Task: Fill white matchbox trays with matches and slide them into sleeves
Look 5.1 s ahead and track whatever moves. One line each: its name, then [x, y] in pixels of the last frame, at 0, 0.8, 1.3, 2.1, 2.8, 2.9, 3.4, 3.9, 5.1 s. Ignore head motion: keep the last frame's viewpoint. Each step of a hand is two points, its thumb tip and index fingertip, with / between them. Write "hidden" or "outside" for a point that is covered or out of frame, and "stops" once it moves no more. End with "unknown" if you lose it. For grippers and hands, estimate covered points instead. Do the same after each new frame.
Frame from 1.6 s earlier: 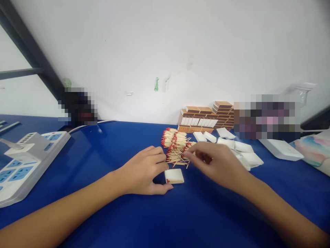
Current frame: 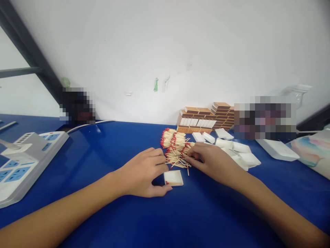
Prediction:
white matchbox tray: [173, 178] [174, 177] [174, 177] [174, 176] [174, 172] stops
few red-tipped matches: [173, 183] [174, 182] [174, 182] [174, 181] [174, 177] [174, 176] [173, 176] hidden hidden
small bunch of red-tipped matches: hidden hidden hidden [189, 155] [191, 152] [191, 151] [186, 154] [174, 170] [175, 169]
left hand: [171, 187]/[165, 174] [172, 187]/[165, 174] [172, 186]/[167, 173] [173, 185]/[168, 173] [173, 181]/[168, 169] stops
right hand: [187, 156]/[194, 162] [189, 156]/[197, 161] [189, 156]/[197, 161] [191, 156]/[198, 161] [194, 151]/[201, 156] [193, 150]/[201, 156] [188, 155]/[194, 160] [177, 171]/[183, 175] [182, 168]/[186, 172]

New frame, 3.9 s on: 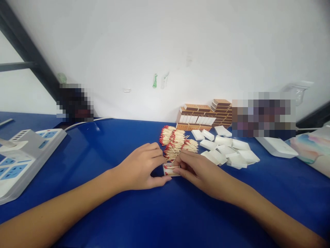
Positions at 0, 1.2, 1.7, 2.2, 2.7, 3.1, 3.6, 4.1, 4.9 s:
white matchbox tray: [172, 169] [173, 169] [173, 169] [173, 170] [175, 179] [175, 179] [176, 177] stops
small bunch of red-tipped matches: [173, 167] [174, 167] [173, 171] [173, 173] [175, 182] [175, 182] [175, 180] stops
left hand: [171, 178]/[169, 166] [172, 177]/[167, 165] [172, 178]/[169, 165] [173, 179]/[170, 166] [174, 187]/[169, 174] stops
right hand: [175, 169]/[182, 173] [180, 166]/[184, 169] [178, 169]/[177, 172] [183, 161]/[185, 168] [191, 167]/[199, 171] [195, 156]/[198, 160] [189, 155]/[192, 158] stops

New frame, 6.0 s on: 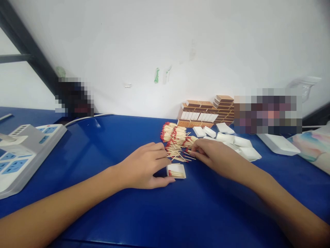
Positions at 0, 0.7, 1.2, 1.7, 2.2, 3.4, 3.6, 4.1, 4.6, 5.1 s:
white matchbox tray: [176, 171] [176, 170] [175, 167] [174, 162] [175, 164] stops
small bunch of red-tipped matches: [176, 174] [175, 173] [175, 170] [174, 165] hidden hidden hidden hidden hidden hidden
small bunch of red-tipped matches: [192, 152] [191, 153] [191, 152] [191, 151] [176, 163] [176, 167] stops
left hand: [176, 180]/[171, 167] [175, 178]/[171, 166] [174, 175]/[170, 163] [174, 170]/[169, 159] [175, 172]/[171, 160] [175, 175]/[169, 163] stops
right hand: [192, 151]/[197, 156] [191, 153]/[196, 158] [191, 151]/[197, 155] [191, 151]/[196, 156] [177, 163]/[181, 164] [191, 154]/[193, 159] [188, 157]/[193, 160] stops

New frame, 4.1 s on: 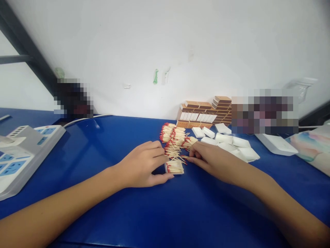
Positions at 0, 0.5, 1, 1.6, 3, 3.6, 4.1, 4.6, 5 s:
white matchbox tray: [174, 167] [175, 167] [174, 167] [174, 167] [174, 167] [171, 156] [174, 165] [175, 163] [174, 153]
small bunch of red-tipped matches: [175, 167] [175, 167] [175, 167] [175, 167] [175, 167] [172, 156] hidden hidden hidden
small bunch of red-tipped matches: [187, 157] [187, 156] [187, 156] [187, 157] [187, 156] [187, 152] [176, 164] [175, 162] hidden
left hand: [174, 175]/[169, 164] [174, 176]/[169, 164] [174, 175]/[168, 164] [174, 176]/[168, 163] [174, 175]/[170, 163] [171, 163]/[166, 154] [175, 173]/[169, 162] [174, 172]/[169, 160] [173, 162]/[168, 151]
right hand: [187, 157]/[195, 161] [188, 157]/[194, 161] [188, 157]/[194, 161] [189, 157]/[194, 161] [190, 155]/[195, 159] [191, 152]/[195, 156] [182, 163]/[185, 165] [179, 161]/[181, 162] [183, 153]/[185, 154]

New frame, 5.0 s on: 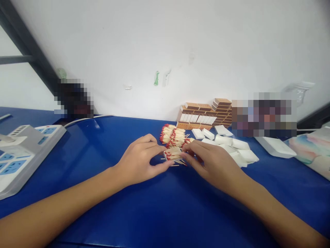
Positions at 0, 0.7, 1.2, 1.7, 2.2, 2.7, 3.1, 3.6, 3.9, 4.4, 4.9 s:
white matchbox tray: [174, 154] [175, 157] [175, 155] [176, 157] [176, 161] [177, 162] [177, 163] [176, 159] [176, 161] [174, 155] [174, 153]
left hand: [173, 163]/[168, 152] [174, 166]/[171, 152] [173, 164]/[169, 153] [174, 167]/[171, 153] [174, 169]/[173, 156] [175, 170]/[173, 158] [176, 172]/[174, 159] [174, 168]/[173, 154] [174, 169]/[172, 156] [174, 164]/[170, 155] [173, 161]/[169, 153]
right hand: [183, 155]/[185, 155] [183, 156]/[181, 155] [183, 155]/[185, 159] [184, 154]/[185, 159] [181, 161]/[178, 162] [179, 164]/[182, 167] [179, 165]/[179, 168] [181, 162]/[178, 162] [179, 163]/[174, 164] [182, 159]/[178, 161] [183, 161]/[176, 158]

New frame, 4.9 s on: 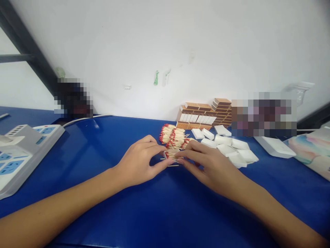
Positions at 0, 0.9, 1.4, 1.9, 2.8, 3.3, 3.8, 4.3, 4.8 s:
white matchbox tray: [173, 154] [175, 168] [176, 170] [175, 169] [175, 167] [175, 167] [174, 161] stops
small bunch of red-tipped matches: hidden [191, 147] [190, 151] [191, 153] stops
left hand: [173, 161]/[168, 153] [175, 176]/[172, 163] [176, 179]/[172, 166] [176, 178]/[172, 165] [176, 176]/[170, 163] [175, 176]/[170, 163] [173, 169]/[169, 158] stops
right hand: [183, 161]/[176, 158] [196, 147]/[198, 150] [193, 152]/[196, 154] [193, 153]/[197, 157] stops

